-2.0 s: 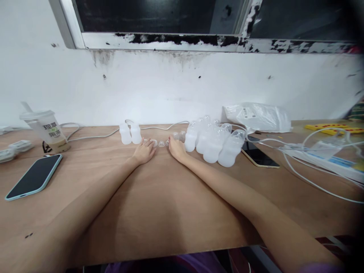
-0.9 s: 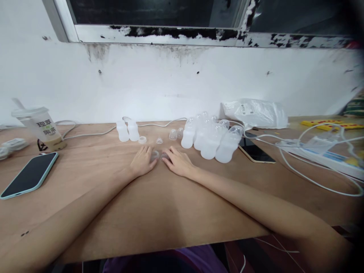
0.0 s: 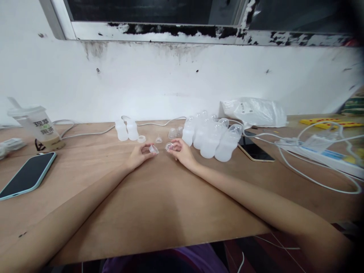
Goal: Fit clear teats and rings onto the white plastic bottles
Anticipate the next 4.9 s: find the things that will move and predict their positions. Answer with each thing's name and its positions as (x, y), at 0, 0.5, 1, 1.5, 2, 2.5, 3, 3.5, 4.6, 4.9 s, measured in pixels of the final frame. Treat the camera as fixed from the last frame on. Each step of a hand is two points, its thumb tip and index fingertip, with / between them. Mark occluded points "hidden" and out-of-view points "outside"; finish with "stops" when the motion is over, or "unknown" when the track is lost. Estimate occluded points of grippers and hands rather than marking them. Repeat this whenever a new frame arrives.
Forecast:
white screw ring: (154, 150) (155, 151) (158, 152) (157, 153) (160, 155) stops
clear teat: (169, 147) (169, 147) (167, 146) (160, 151) (162, 154) (161, 155) (159, 155) (158, 154) (160, 158) (160, 159)
left hand: (157, 154)/(155, 145) (158, 155)/(156, 146) (160, 158)/(158, 148) (160, 158)/(158, 146) (162, 160)/(164, 148) (159, 159)/(158, 156) (158, 160)/(157, 157) (157, 157)/(155, 155) stops
right hand: (168, 150)/(170, 143) (169, 149)/(172, 144) (169, 150)/(166, 145) (165, 155)/(157, 154) (162, 157)/(159, 147) (162, 159)/(160, 151) (161, 160)/(157, 153) (160, 157)/(157, 151) (162, 153)/(159, 154) (162, 154)/(160, 155)

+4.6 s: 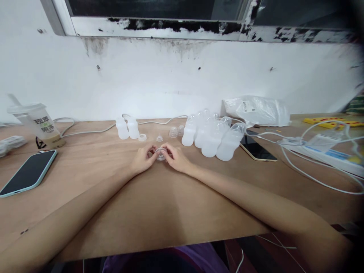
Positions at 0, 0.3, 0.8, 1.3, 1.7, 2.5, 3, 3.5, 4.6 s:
white screw ring: (160, 153) (161, 154) (160, 154) (160, 155) (161, 154) (161, 154) (161, 153) (165, 147) (172, 140)
clear teat: (161, 156) (161, 157) (161, 157) (160, 158) (161, 157) (161, 156) (162, 152) (167, 146) (174, 138)
white plastic bottle: (133, 129) (133, 129) (133, 129) (133, 129) (133, 129) (133, 129) (133, 129) (136, 125) (156, 145)
left hand: (160, 152)/(159, 152) (159, 153)/(159, 154) (158, 154)/(158, 154) (159, 154)/(158, 154) (160, 156)/(160, 155) (158, 158)/(160, 154) (141, 127)/(135, 116) (137, 126)/(133, 110) (155, 152)/(154, 140)
right hand: (163, 151)/(160, 152) (163, 152)/(161, 154) (163, 152)/(160, 153) (163, 155)/(162, 154) (163, 156)/(162, 153) (163, 158)/(161, 151) (163, 153)/(157, 148) (167, 143)/(164, 142) (175, 138)/(173, 138)

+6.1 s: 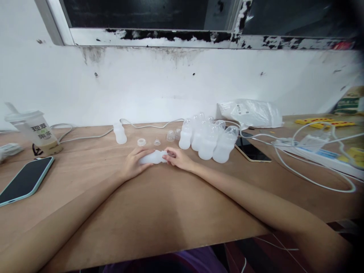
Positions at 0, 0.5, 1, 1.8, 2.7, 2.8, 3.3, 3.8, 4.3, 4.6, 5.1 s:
white screw ring: (164, 156) (165, 157) (167, 160) (167, 158) (157, 143) (157, 143) (150, 137) (150, 137) (155, 145) stops
clear teat: (168, 155) (169, 157) (171, 161) hidden (162, 140) (162, 141) (154, 135) (154, 134) (160, 142) stops
white plastic bottle: (151, 158) (153, 158) (153, 161) (155, 158) (143, 149) (143, 150) (138, 145) (138, 145) (145, 153) stops
clear dome cap: (178, 135) (178, 135) (178, 135) (178, 135) (178, 135) (178, 135) (177, 133) (172, 142) (163, 159) (168, 147) (165, 151)
left hand: (153, 163)/(155, 151) (152, 163)/(154, 151) (154, 168)/(155, 154) (151, 164)/(154, 152) (148, 156)/(144, 144) (148, 156)/(144, 144) (145, 151)/(139, 141) (145, 152)/(140, 142) (148, 159)/(144, 149) stops
right hand: (162, 157)/(163, 157) (159, 161)/(161, 159) (161, 169)/(161, 156) (160, 149)/(163, 164) (160, 138)/(165, 133) (159, 138)/(162, 133) (166, 138)/(171, 133) (169, 145)/(168, 143) (162, 160)/(159, 157) (173, 145)/(171, 142) (170, 148)/(168, 144)

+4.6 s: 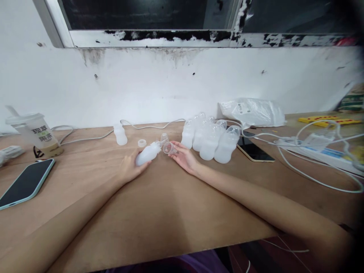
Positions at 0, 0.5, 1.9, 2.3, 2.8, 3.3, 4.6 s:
white screw ring: (156, 146) (157, 147) (159, 148) (163, 151) (163, 153) (161, 157) hidden
clear teat: (161, 143) (161, 144) (163, 145) (167, 149) (168, 151) (167, 155) hidden
white plastic bottle: (147, 154) (147, 155) (148, 156) (151, 158) (150, 160) (150, 162) (192, 146)
left hand: (149, 161)/(145, 151) (150, 162)/(146, 150) (151, 163)/(145, 152) (151, 166)/(146, 155) (152, 168)/(148, 156) (153, 169)/(151, 157) (157, 164)/(157, 159)
right hand: (173, 146)/(172, 143) (171, 149)/(169, 145) (172, 147)/(170, 142) (170, 151)/(167, 144) (166, 158)/(164, 146) (164, 162)/(162, 151) (190, 141)/(190, 130)

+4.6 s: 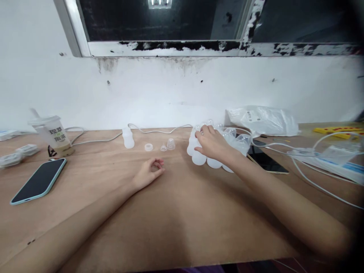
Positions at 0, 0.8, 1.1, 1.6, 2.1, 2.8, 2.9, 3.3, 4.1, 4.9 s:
white screw ring: (148, 147) (148, 147) (148, 147) (148, 147) (149, 147) (154, 162) (154, 162) (155, 158) stops
clear teat: (163, 148) (163, 148) (163, 148) (163, 148) (162, 154) (161, 163) (162, 162) (172, 152) (171, 154) (159, 159)
left hand: (164, 170)/(163, 164) (163, 179)/(164, 164) (163, 179)/(164, 164) (161, 176)/(161, 162) (154, 151)/(153, 146) (157, 166)/(158, 160) (157, 166)/(158, 160) (158, 162)/(154, 150) (159, 162)/(155, 153) (161, 165)/(159, 154)
right hand: (197, 147)/(197, 137) (166, 178)/(160, 167) (166, 178)/(160, 167) (166, 172)/(161, 164) (161, 148)/(162, 146) (163, 167)/(163, 162) (163, 166)/(163, 162) (169, 153)/(170, 150) (173, 152)/(171, 149) (162, 163)/(160, 164)

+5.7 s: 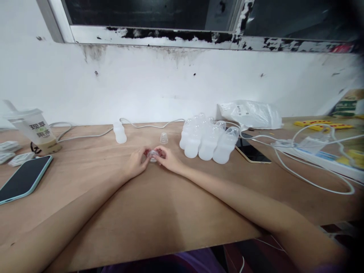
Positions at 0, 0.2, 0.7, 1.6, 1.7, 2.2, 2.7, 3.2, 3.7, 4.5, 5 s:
left hand: (152, 155)/(152, 153) (151, 156)/(151, 154) (150, 159)/(151, 157) (153, 163)/(152, 158) (152, 163)/(152, 159) (152, 162)/(153, 159) (153, 161)/(152, 158) (150, 161)/(151, 157) (152, 158)/(150, 156) (151, 155)/(150, 154) (151, 155)/(149, 154)
right hand: (153, 156)/(153, 154) (153, 156)/(152, 155) (157, 159)/(154, 159) (156, 164)/(152, 158) (156, 164)/(152, 158) (156, 163)/(152, 158) (155, 161)/(152, 158) (155, 161)/(150, 156) (155, 158)/(150, 152) (153, 154)/(150, 158) (155, 155)/(157, 160)

